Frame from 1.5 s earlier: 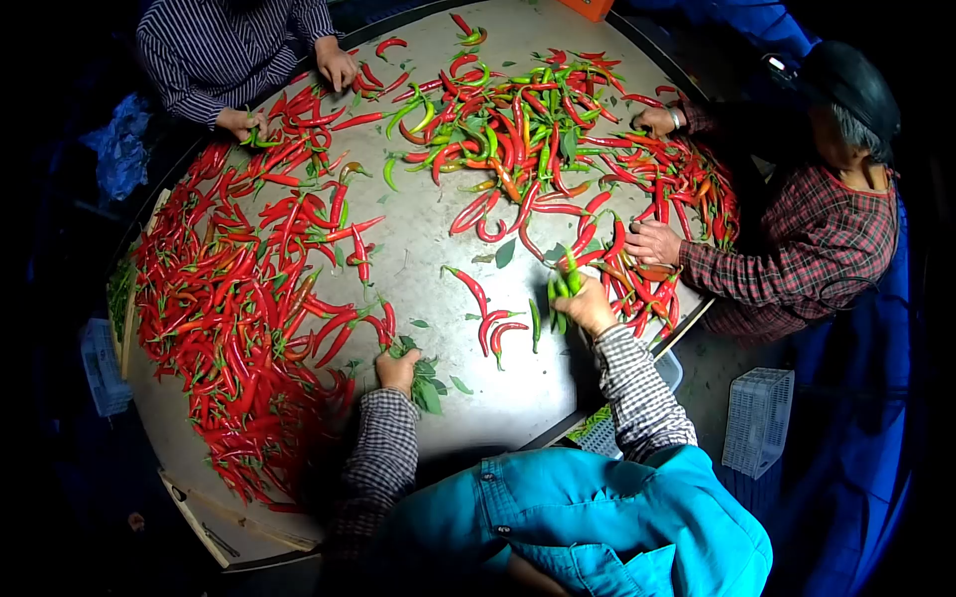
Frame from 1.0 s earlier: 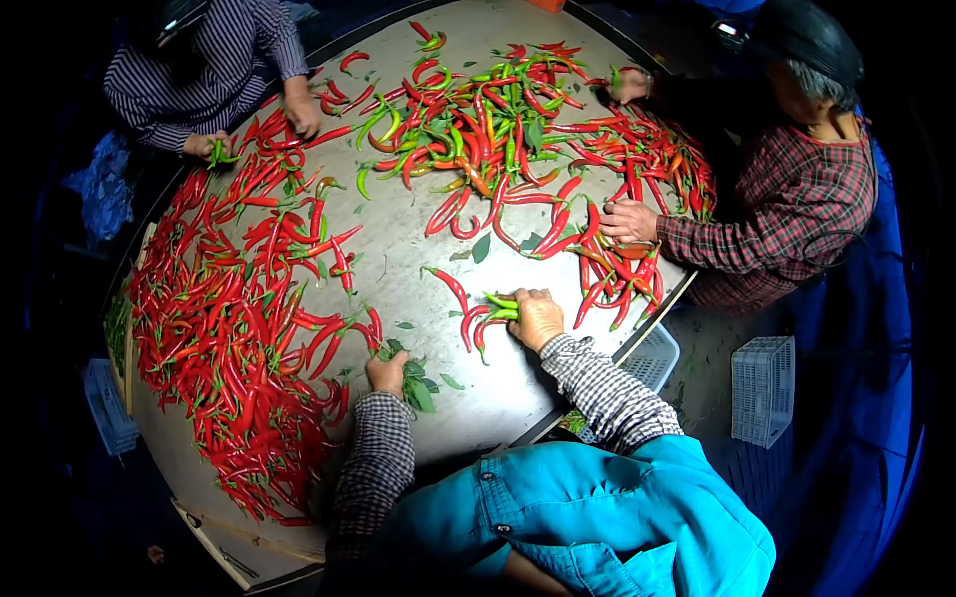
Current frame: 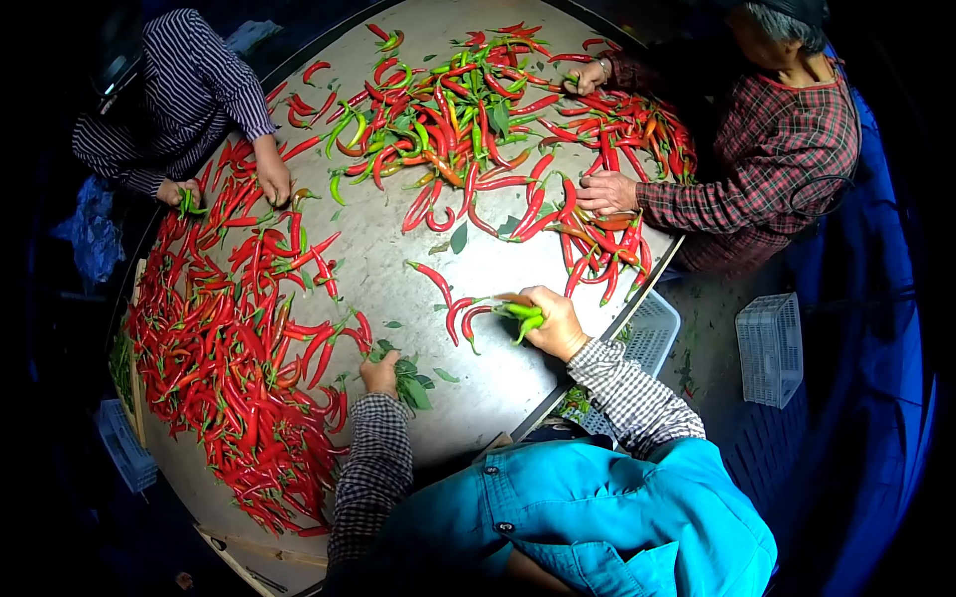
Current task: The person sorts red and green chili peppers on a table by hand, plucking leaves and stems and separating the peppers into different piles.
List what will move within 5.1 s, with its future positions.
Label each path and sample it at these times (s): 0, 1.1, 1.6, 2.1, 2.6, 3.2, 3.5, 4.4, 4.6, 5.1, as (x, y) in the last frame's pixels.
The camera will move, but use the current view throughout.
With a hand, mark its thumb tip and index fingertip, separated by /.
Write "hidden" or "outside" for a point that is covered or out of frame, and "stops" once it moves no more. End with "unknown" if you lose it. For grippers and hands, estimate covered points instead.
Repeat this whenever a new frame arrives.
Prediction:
handful of red chilies: (599, 257) (598, 251) (514, 269) (479, 314) stops
handful of long red chilies: (532, 209) (532, 209) (532, 209) (532, 209) (532, 209) (532, 209) (532, 209) (454, 256) (447, 265) (447, 265)
bunch of half-ripe orange-green chilies: hidden hidden hidden hidden (518, 241) (525, 239) (538, 224) (508, 260) (531, 261) (577, 230)
right hand: (522, 322)/(521, 297) (617, 252)/(634, 235) (522, 315)/(530, 275) (536, 245)/(528, 232) (562, 252)/(555, 242) (530, 276)/(529, 263) (534, 241)/(535, 227) (519, 268)/(501, 249) (536, 272)/(518, 255) (583, 244)/(584, 233)

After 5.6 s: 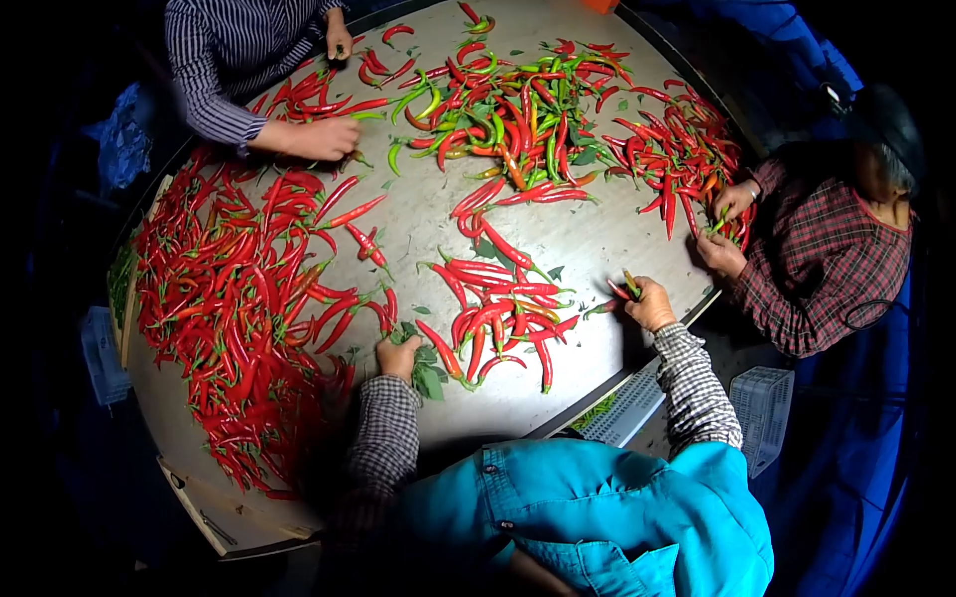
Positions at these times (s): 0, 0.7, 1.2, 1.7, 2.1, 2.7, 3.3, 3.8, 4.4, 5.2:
bunch of green leaves: (426, 367) (447, 420) (462, 430) (473, 428) (472, 428) (424, 411) (483, 414) (432, 382) (373, 405) (432, 402)
handful of red chilies: (502, 328) (493, 338) (409, 383) (394, 400) (336, 426) (336, 426) (336, 426) (324, 387) (313, 371) (350, 354)
handful of long red chilies: (488, 264) (488, 264) (488, 264) (488, 264) (488, 264) (488, 264) (436, 280) (386, 282) (375, 283) (375, 283)
bunch of half-ripe orange-green chilies: (627, 288) (541, 315) (502, 333) (433, 343) (451, 343) (517, 250) (465, 280) (423, 323) (515, 356) (652, 409)
left hand: (418, 339)/(414, 330) (450, 400)/(448, 390) (472, 435)/(473, 430) (484, 438)/(487, 430) (483, 420)/(484, 405) (418, 389)/(415, 381) (495, 407)/(498, 397) (425, 351)/(430, 353) (360, 374)/(360, 373) (440, 384)/(431, 372)
right hand: (628, 305)/(630, 288) (530, 341)/(536, 316) (483, 352)/(489, 352) (443, 345)/(445, 338) (448, 353)/(448, 348) (528, 264)/(536, 256) (477, 294)/(479, 278) (406, 328)/(403, 316) (493, 361)/(497, 358) (652, 396)/(651, 396)

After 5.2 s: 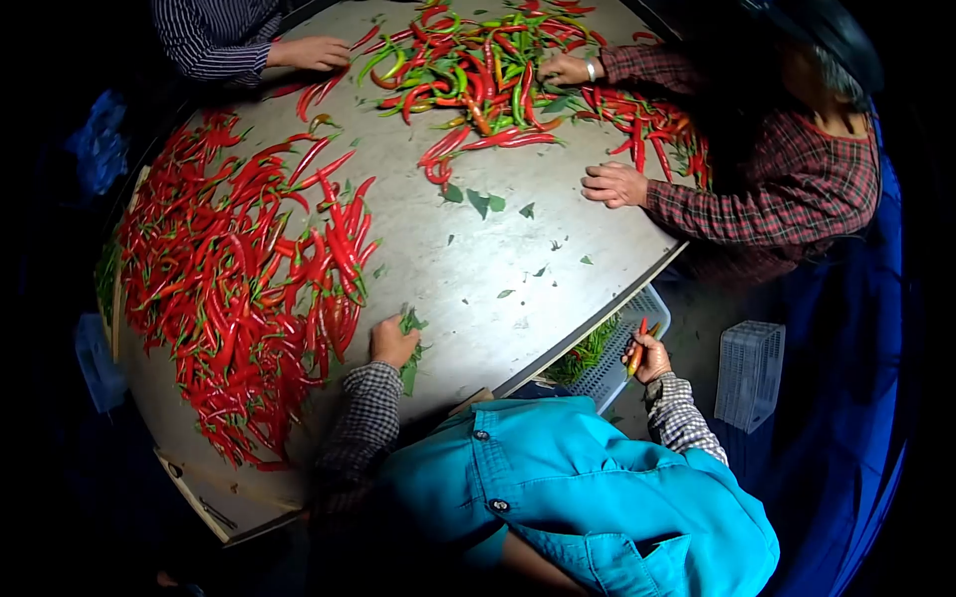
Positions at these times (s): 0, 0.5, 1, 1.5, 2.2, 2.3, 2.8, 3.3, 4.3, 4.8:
bunch of green leaves: (409, 349) (404, 353) (385, 344) (416, 322) (432, 328) (426, 334) (386, 316) stops
small clump of loose leaves: (478, 200) (478, 200) (464, 198) (438, 257) (439, 316) hidden hidden hidden hidden hidden
bunch of green chilies: hidden hidden hidden hidden hidden hidden hidden (481, 147) (460, 180) (445, 207)
left hand: (416, 330)/(407, 319) (404, 330)/(401, 319) (384, 322)/(375, 310) (401, 297)/(409, 296) (430, 303)/(437, 303) (426, 310)/(428, 310) (384, 297)/(379, 294) (382, 289)/(377, 285) (383, 294)/(380, 293) (383, 295)/(377, 294)
right hand: (636, 333)/(635, 333) (641, 291)/(650, 285) (457, 211)/(485, 190) (440, 256)/(444, 252) (464, 325)/(446, 312) (467, 318)/(453, 309) (514, 114)/(526, 92) (491, 156)/(484, 136) (468, 186)/(473, 181) (451, 223)/(458, 205)

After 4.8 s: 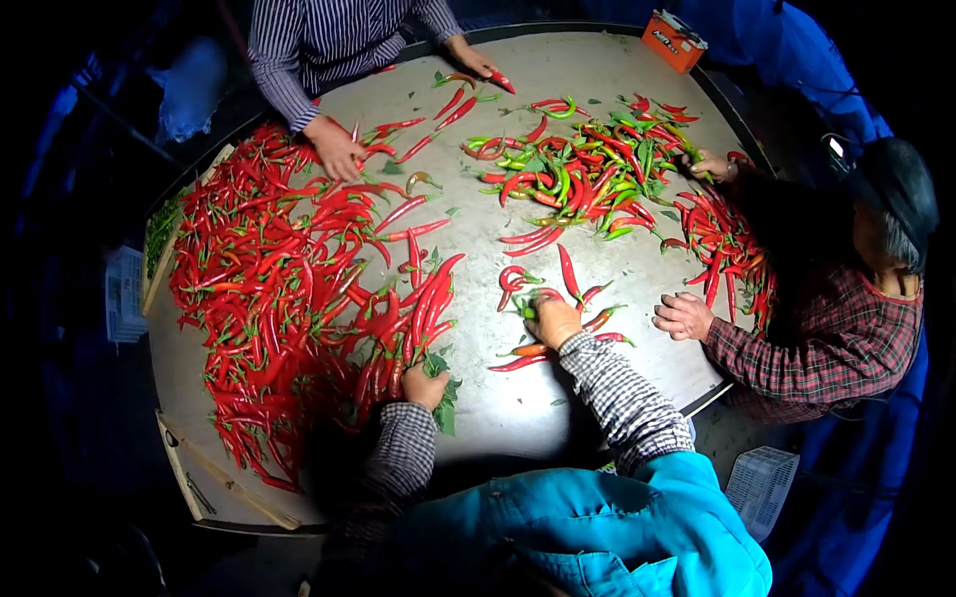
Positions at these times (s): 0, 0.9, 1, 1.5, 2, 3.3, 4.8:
bunch of green chilies: (526, 306) (606, 236) (603, 247) (630, 196) (646, 249) (640, 276) hidden
right hand: (528, 324)/(538, 308) (617, 252)/(612, 235) (614, 261)/(616, 247) (629, 203)/(637, 187) (637, 258)/(642, 265) (628, 285)/(631, 274) (587, 310)/(608, 288)

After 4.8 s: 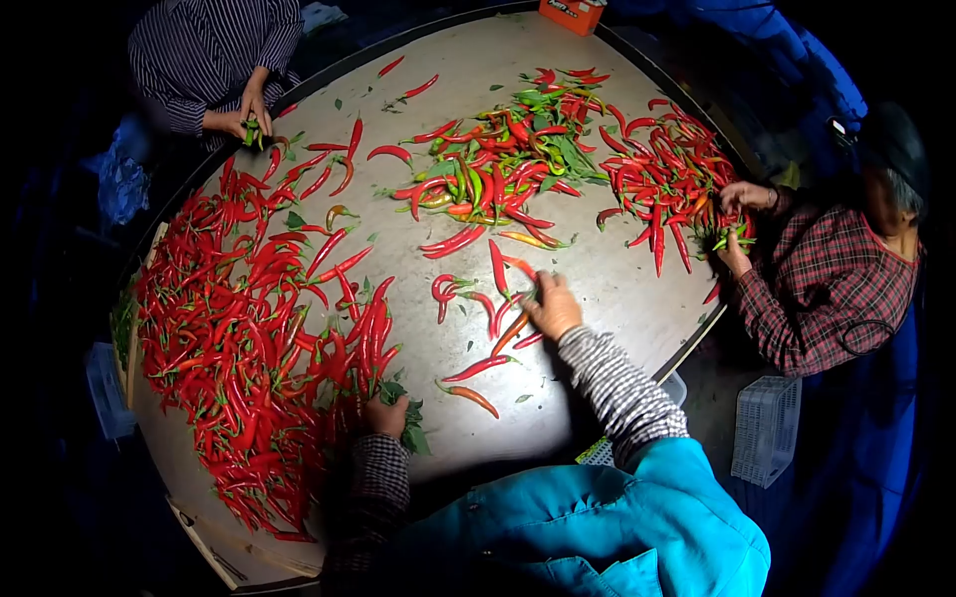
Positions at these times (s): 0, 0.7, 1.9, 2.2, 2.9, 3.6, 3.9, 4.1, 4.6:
handful of curved red chilies: (494, 309) (433, 343) (433, 343) (433, 343) (433, 343) (433, 343) hidden hidden hidden
yellow-orange chili: (523, 239) (510, 249) (378, 87) hidden hidden hidden hidden hidden hidden
handful of mixed red and green chilies: (466, 190) (466, 190) (466, 190) (466, 190) (439, 202) (453, 266) (452, 271) (443, 280) (443, 280)
bunch of green chilies: hidden hidden hidden hidden hidden hidden (488, 285) (509, 272) (497, 251)
right hand: (526, 302)/(543, 274) (524, 254)/(525, 251) (457, 124)/(450, 120) (470, 172)/(471, 165) (451, 203)/(459, 188) (492, 245)/(485, 234) (496, 267)/(489, 253) (513, 284)/(504, 274) (499, 257)/(497, 243)

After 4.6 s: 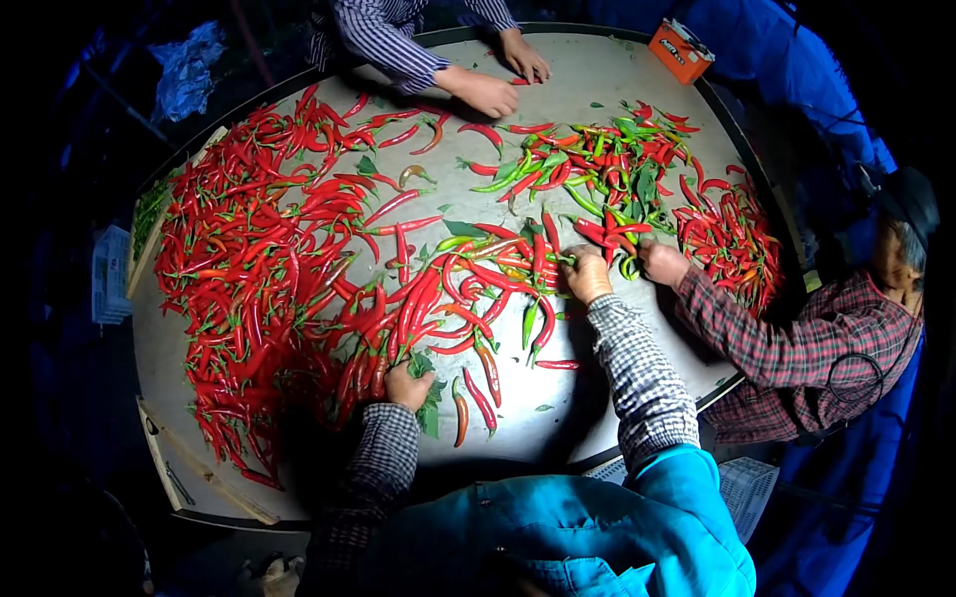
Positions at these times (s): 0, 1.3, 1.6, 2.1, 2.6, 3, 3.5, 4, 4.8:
bunch of green chilies: (565, 260) (524, 350) (517, 340) (462, 293) (449, 248) (446, 249) (437, 258) (539, 278) (562, 208)
right hand: (565, 266)/(567, 253) (533, 338)/(535, 340) (532, 347)/(526, 338) (482, 311)/(466, 267) (463, 249)/(464, 240) (465, 259)/(461, 244) (451, 272)/(449, 256) (529, 278)/(512, 263) (571, 226)/(581, 212)

